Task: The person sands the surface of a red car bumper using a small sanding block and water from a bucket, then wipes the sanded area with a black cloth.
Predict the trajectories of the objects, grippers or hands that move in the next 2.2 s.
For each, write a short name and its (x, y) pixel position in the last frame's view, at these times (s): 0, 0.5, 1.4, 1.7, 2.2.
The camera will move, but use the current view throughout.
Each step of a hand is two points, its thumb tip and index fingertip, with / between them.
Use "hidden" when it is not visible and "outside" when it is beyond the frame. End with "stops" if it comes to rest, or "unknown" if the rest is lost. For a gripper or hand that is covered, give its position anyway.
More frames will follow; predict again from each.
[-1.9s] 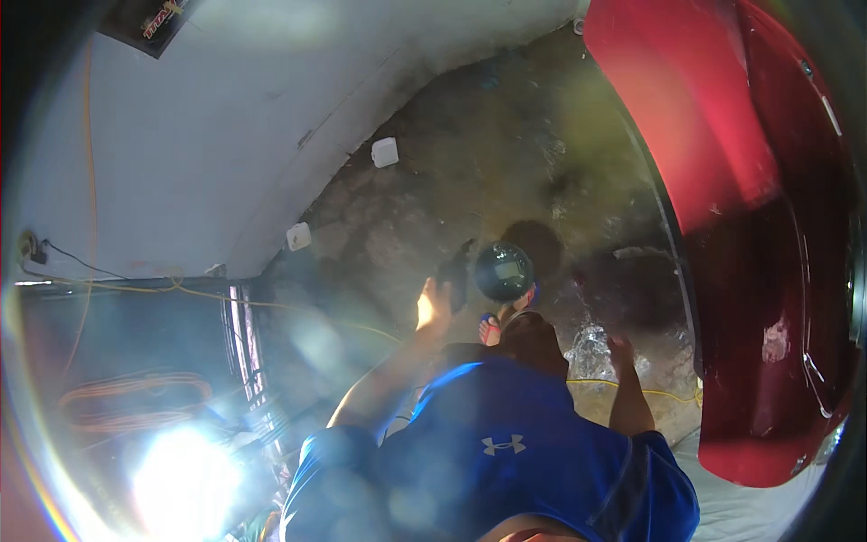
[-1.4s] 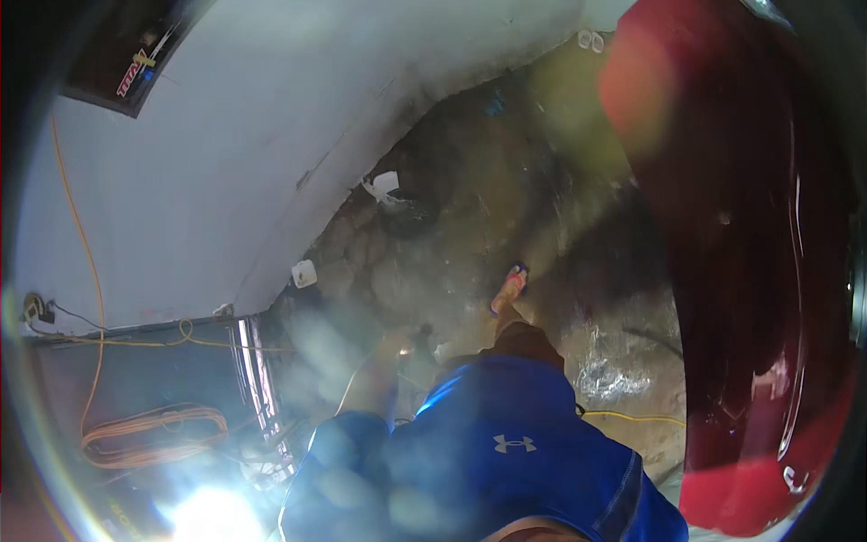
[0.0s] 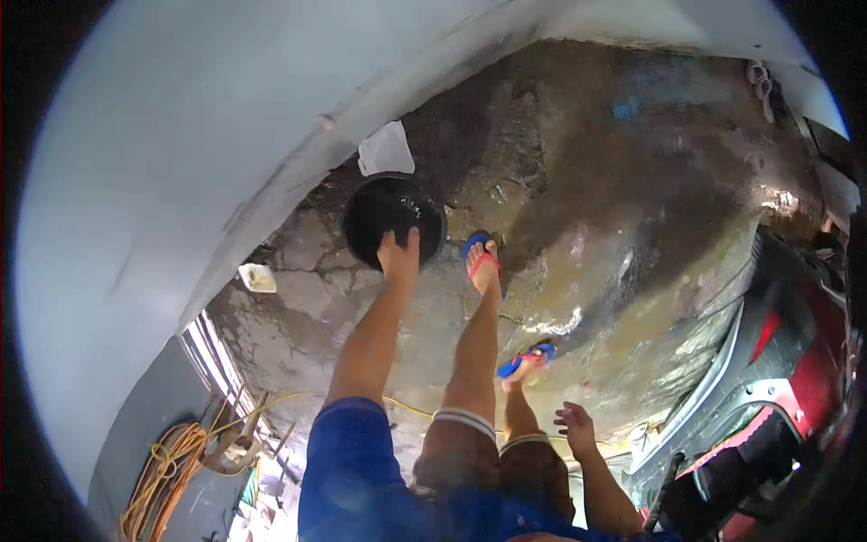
black cloth: (398, 225) (409, 243) (498, 352) (513, 340) (584, 312)
left hand: (419, 241)/(397, 242) (415, 268)/(403, 254) (506, 355)/(505, 334) (516, 357)/(516, 333) (555, 334)/(570, 288)
right hand: (560, 420)/(561, 412) (504, 401)/(518, 376) (495, 365)/(499, 345) (505, 351)/(512, 334) (608, 339)/(631, 304)

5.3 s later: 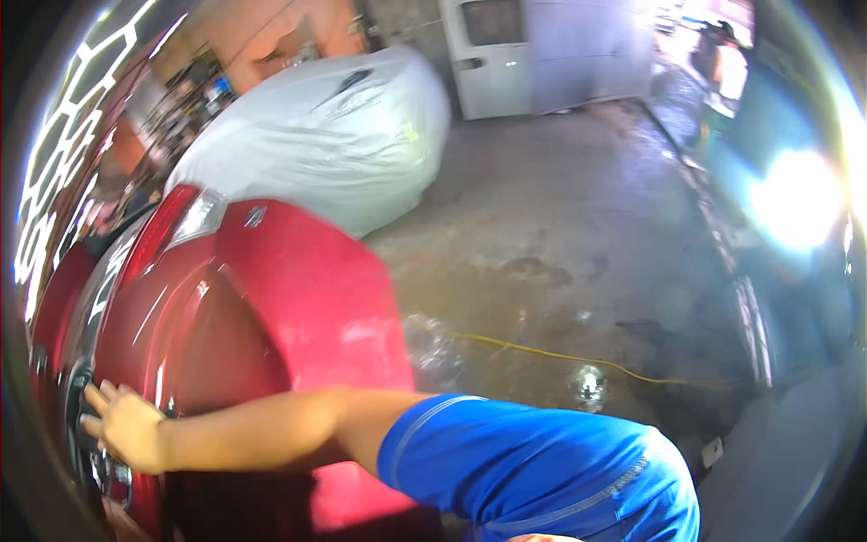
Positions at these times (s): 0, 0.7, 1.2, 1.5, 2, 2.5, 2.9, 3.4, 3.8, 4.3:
black cloth: (89, 404) (121, 335) (161, 248) (165, 187) (198, 191) (271, 340) (231, 239) (355, 536) outside hidden
left hand: (160, 530)/(111, 509) (168, 515)/(105, 482) (179, 518)/(109, 490) (178, 511)/(107, 482) (176, 514)/(107, 485) (168, 511)/(105, 483) (191, 533)/(131, 501) outside outside outside
right hand: (119, 469)/(97, 445) (120, 333)/(109, 315) (148, 238)/(145, 223) (160, 196)/(159, 193) (178, 187)/(172, 180) (287, 351)/(259, 326) (225, 243)/(224, 229) outside/(343, 536) unknown

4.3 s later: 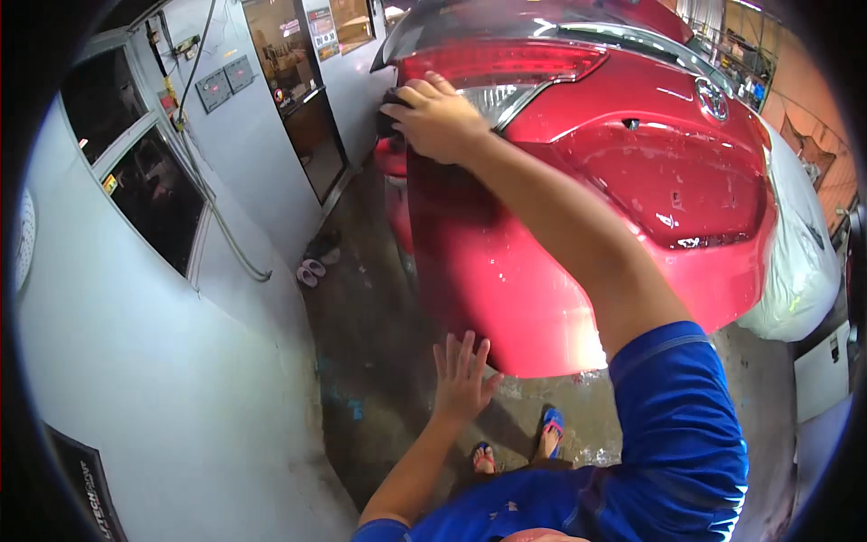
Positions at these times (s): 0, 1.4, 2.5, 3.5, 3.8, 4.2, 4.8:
black cloth: (404, 115) (636, 87) (639, 52) (420, 57) (512, 62) (710, 118) (731, 120)
left hand: (499, 376)/(482, 342) (539, 128)/(530, 77) (531, 48)/(505, 37) (392, 99)/(373, 93) (442, 81)/(408, 65) (621, 101)/(599, 46) (681, 122)/(667, 61)
right hand: (398, 130)/(385, 113) (637, 74)/(639, 56) (633, 59)/(630, 59) (399, 67)/(396, 64) (475, 69)/(469, 53) (707, 109)/(712, 94) (721, 95)/(719, 96)

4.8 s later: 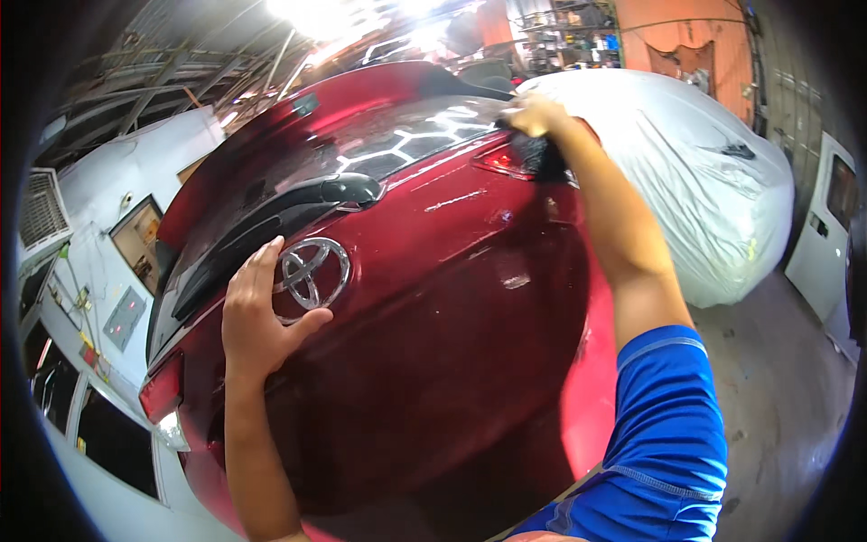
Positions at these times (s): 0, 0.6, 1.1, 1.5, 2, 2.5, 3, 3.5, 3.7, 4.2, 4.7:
black cloth: (538, 142) (446, 219) (626, 240) (518, 505) outside outside outside outside (654, 534) (668, 487) (668, 475)
left hand: (336, 317)/(279, 244) (366, 264)/(319, 219) (543, 372)/(541, 320) (493, 536)/(496, 496) outside outside outside outside (650, 529)/(661, 522) (680, 501)/(672, 506) (681, 473)/(680, 489)
right hand: (501, 123)/(508, 119) (388, 224)/(384, 190) (614, 222)/(623, 202) (513, 502)/(530, 479) outside outside outside outside outside (670, 487)/(666, 480) (663, 475)/(654, 474)

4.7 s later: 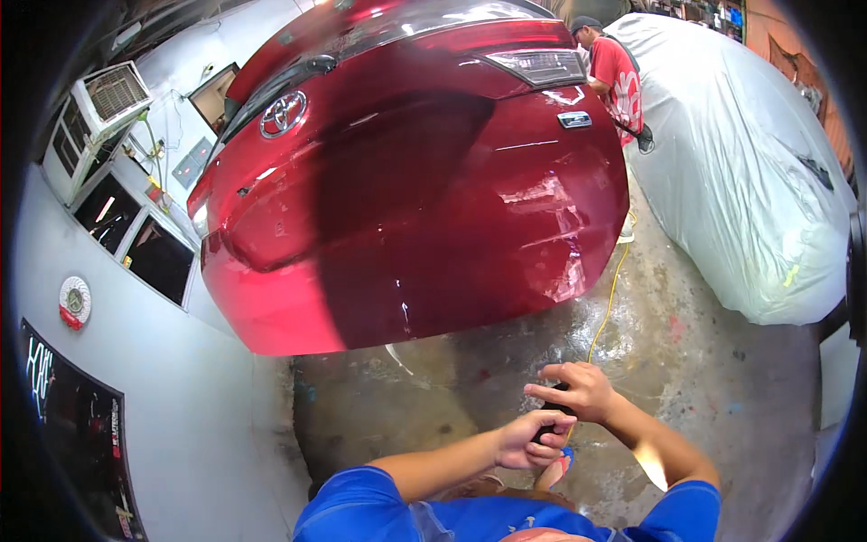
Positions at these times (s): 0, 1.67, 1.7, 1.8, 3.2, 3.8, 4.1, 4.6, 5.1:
black cloth: (555, 406) (597, 404) (598, 405) (605, 403) (537, 417) (443, 389) (477, 230) (415, 173) (286, 254)
left hand: (569, 415)/(558, 431) (620, 408)/(600, 429) (621, 408)/(603, 430) (624, 410)/(609, 431) (527, 433)/(535, 405) (370, 411)/(376, 400) (383, 383)/(376, 359) (330, 358)/(332, 355) (301, 358)/(303, 353)
right hand: (553, 404)/(540, 392) (591, 397)/(587, 385) (591, 397)/(589, 384) (587, 391)/(593, 381) (564, 439)/(562, 421) (502, 353)/(481, 331) (493, 216)/(482, 153) (348, 159)/(383, 128) (257, 248)/(247, 231)

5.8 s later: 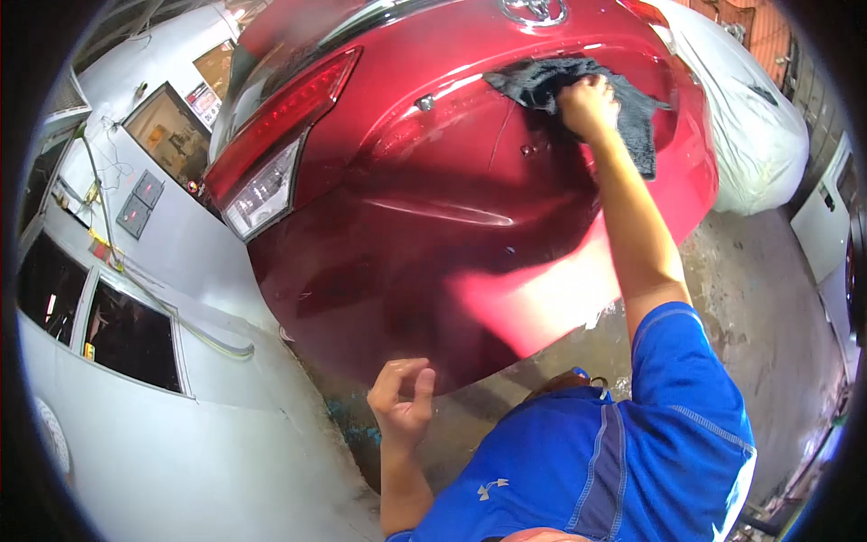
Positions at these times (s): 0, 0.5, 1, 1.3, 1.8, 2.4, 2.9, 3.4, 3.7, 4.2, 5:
black cloth: (583, 102) (409, 194) (533, 96) (529, 65) (552, 46) (524, 35) (550, 64) (530, 55) (539, 53) (473, 57) (524, 64)
left hand: (431, 370)/(426, 365) (445, 351)/(440, 346) (438, 348)/(435, 348) (406, 376)/(400, 375) (352, 408)/(356, 414) (407, 381)/(401, 381) (319, 417)/(320, 423) (376, 405)/(372, 409) (372, 405)/(369, 409) (367, 416)/(364, 417) (295, 439)/(295, 439)
right hand: (547, 96)/(572, 78) (407, 192)/(400, 161) (481, 60)/(522, 48) (511, 58)/(509, 58) (540, 21)/outside (507, 13)/outside (551, 25)/(548, 2) (501, 22)/outside (518, 11)/outside (410, 28)/(431, 19) (494, 39)/outside

